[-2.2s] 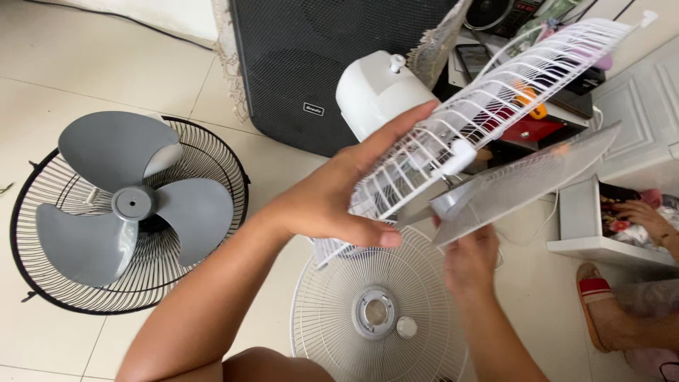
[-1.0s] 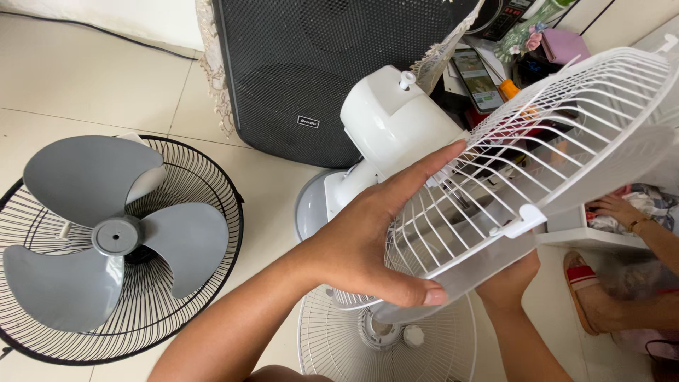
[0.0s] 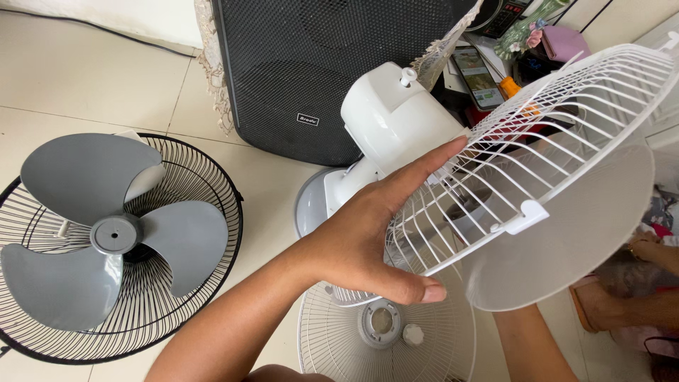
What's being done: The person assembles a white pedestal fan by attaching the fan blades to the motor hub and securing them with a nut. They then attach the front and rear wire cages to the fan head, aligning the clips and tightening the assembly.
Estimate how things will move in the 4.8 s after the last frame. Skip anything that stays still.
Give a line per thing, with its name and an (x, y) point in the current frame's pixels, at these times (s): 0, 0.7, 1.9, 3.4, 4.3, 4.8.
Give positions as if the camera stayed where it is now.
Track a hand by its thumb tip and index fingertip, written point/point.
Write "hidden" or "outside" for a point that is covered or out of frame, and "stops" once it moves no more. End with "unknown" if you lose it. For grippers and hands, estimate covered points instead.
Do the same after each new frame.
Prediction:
light grey fan blade: (525, 223) (507, 206) (459, 202) (464, 194) stops
white blade nut: (413, 334) (413, 334) (415, 286) (473, 221) stops
white pedestal fan with rear cage: (477, 159) (485, 163) (487, 194) (492, 184) (493, 181) (486, 177)
left hand: (421, 295)/(449, 148) (434, 299)/(475, 151) (441, 245)/(472, 154) (441, 244)/(481, 158) (438, 239)/(478, 153) (423, 228)/(478, 156)
right hand: (488, 211)/(486, 183) (477, 210)/(487, 179) (408, 298)/(412, 275) (486, 245)/(497, 230) (481, 209)/(434, 230) (451, 214)/(441, 217)

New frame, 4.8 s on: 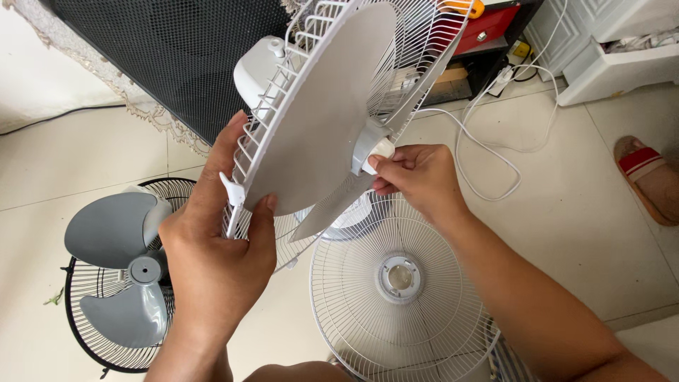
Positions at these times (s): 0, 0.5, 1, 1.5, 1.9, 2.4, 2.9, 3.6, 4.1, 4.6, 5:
light grey fan blade: (350, 136) (345, 137) (342, 140) (338, 140) (346, 140) (355, 154) (372, 147) stops
white blade nut: (380, 155) (377, 161) (377, 160) (375, 155) (370, 163) (378, 161) (390, 167) stops
white front wire cage: (402, 280) (402, 280) (402, 280) (402, 280) (402, 280) (402, 280) (402, 280) (402, 280) (402, 280) (426, 284) (480, 197)
left hand: (267, 195)/(235, 121) (267, 194)/(242, 122) (264, 205)/(248, 123) (287, 187)/(189, 137) (284, 178)/(249, 159) (308, 181)/(290, 181) (272, 190)/(242, 164) (294, 318)/(266, 309) (280, 302)/(315, 281) (320, 316)/(328, 314) (321, 238)/(339, 240)
right hand: (374, 158)/(375, 163) (379, 151)/(386, 180) (371, 176)/(396, 185) (369, 171)/(391, 178) (359, 176)/(389, 186) (362, 176)/(395, 186) (448, 248)/(436, 215) (467, 247)/(483, 233) (503, 274)/(465, 275) (534, 272)/(518, 270) (603, 178)/(586, 175)

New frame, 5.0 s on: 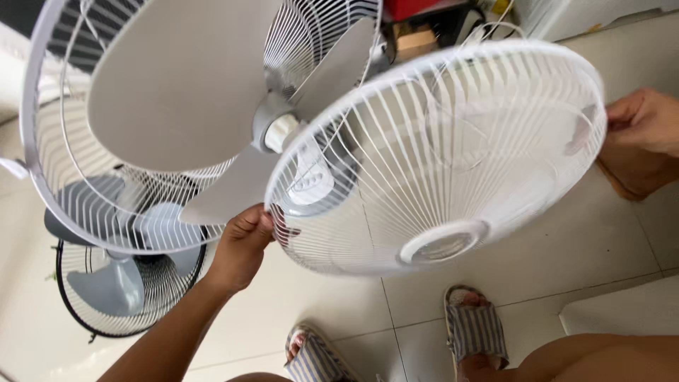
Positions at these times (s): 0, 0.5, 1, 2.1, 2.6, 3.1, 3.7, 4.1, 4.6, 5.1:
white front wire cage: (437, 170) (414, 191) (319, 133) (263, 102) (268, 116) (274, 113) (297, 114) (343, 120) (269, 120) (264, 122)
left hand: (270, 217)/(290, 219) (232, 203)/(251, 218) (100, 248)/(126, 232) (112, 221)/(136, 213) (101, 231)/(133, 221) (99, 231)/(129, 218) (149, 242)/(177, 242) (234, 235)/(257, 240) (62, 250)/(101, 244) (78, 237)/(112, 228)
right hand: (596, 141)/(577, 139) (545, 129)/(530, 124) (461, 58)/(452, 45) (386, 13)/(370, 15) (383, 4)/(365, 11) (379, 15)/(368, 21) (394, 24)/(378, 22) (419, 30)/(403, 30) (396, 18)/(374, 15) (381, 34)/(368, 35)

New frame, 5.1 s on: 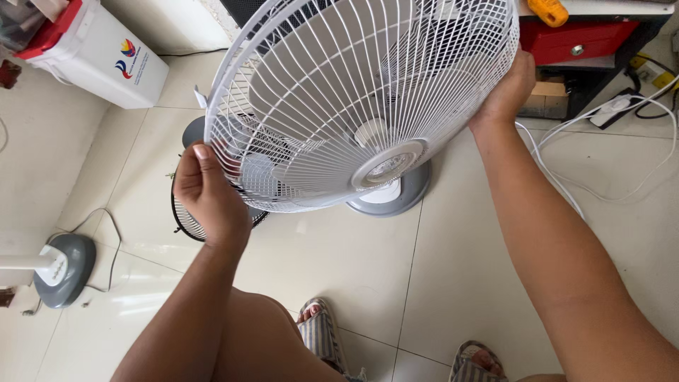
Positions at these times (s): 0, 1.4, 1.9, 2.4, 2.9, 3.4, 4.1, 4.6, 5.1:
white front wire cage: (366, 104) (363, 93) (360, 95) (363, 96) (363, 92) (361, 91) (358, 102) (351, 102) (332, 101)
white pedestal fan with rear cage: (350, 90) (346, 74) (347, 75) (349, 79) (349, 78) (347, 75) (347, 87) (342, 88) (328, 82)
left hand: (197, 148)/(220, 150) (261, 151)/(207, 125) (294, 157)/(197, 124) (288, 163)/(190, 125) (292, 163)/(194, 129) (289, 163)/(192, 127) (273, 165)/(185, 128) (271, 162)/(187, 127) (257, 157)/(181, 125)
right hand: (520, 50)/(504, 47) (514, 39)/(499, 48) (522, 8)/outside (422, 72)/outside (435, 27)/outside (443, 15)/outside outside (538, 31)/(496, 38) (502, 79)/(481, 79)

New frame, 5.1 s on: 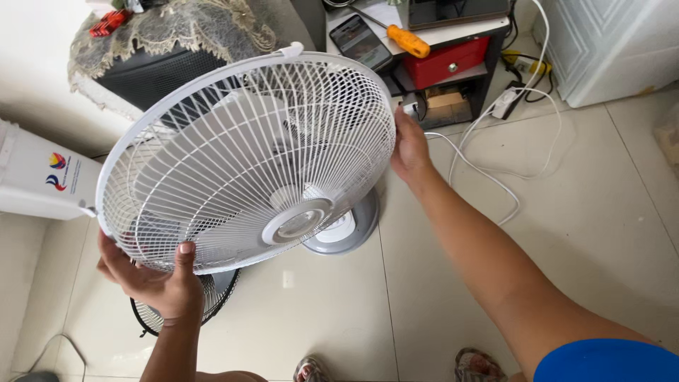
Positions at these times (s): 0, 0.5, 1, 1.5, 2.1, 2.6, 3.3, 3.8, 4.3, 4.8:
white pedestal fan with rear cage: (249, 151) (243, 148) (245, 148) (245, 152) (246, 153) (256, 151) (248, 155) (247, 153) (241, 153) (237, 161)
left hand: (190, 240)/(106, 231) (183, 239)/(104, 229) (184, 236)/(105, 225) (184, 241)/(98, 232) (185, 240)/(103, 229) (191, 240)/(111, 224) (199, 245)/(110, 228) (203, 242)/(112, 230) (201, 238)/(108, 229) (202, 250)/(103, 244)
right hand: (400, 110)/(385, 114) (391, 102)/(376, 113) (397, 103)/(383, 125) (392, 106)/(381, 119) (382, 63)/(351, 86) (395, 73)/(360, 88) (312, 57)/(312, 51) (305, 48)/(302, 42) (304, 55)/(297, 26) (304, 43)/(327, 65)

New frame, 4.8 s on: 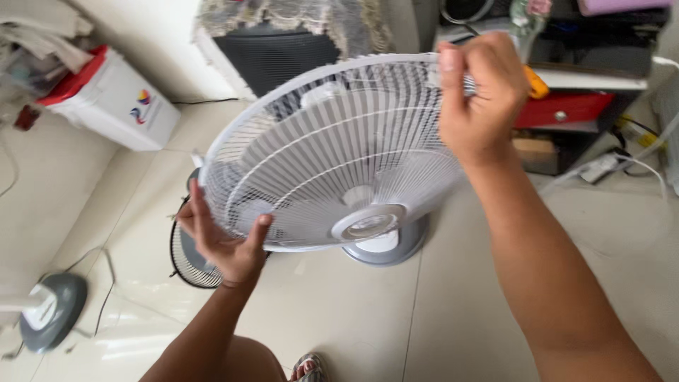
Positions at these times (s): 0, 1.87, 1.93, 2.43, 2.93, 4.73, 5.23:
white front wire cage: (345, 161) (358, 165) (356, 167) (363, 151) (375, 144) (327, 155) (348, 159)
white pedestal fan with rear cage: (337, 143) (346, 149) (344, 152) (352, 135) (364, 127) (326, 139) (348, 144)
right hand: (448, 47)/(459, 73) (475, 62)/(475, 79) (474, 60)/(478, 79) (478, 53)/(481, 69) (502, 44)/(498, 62) unknown

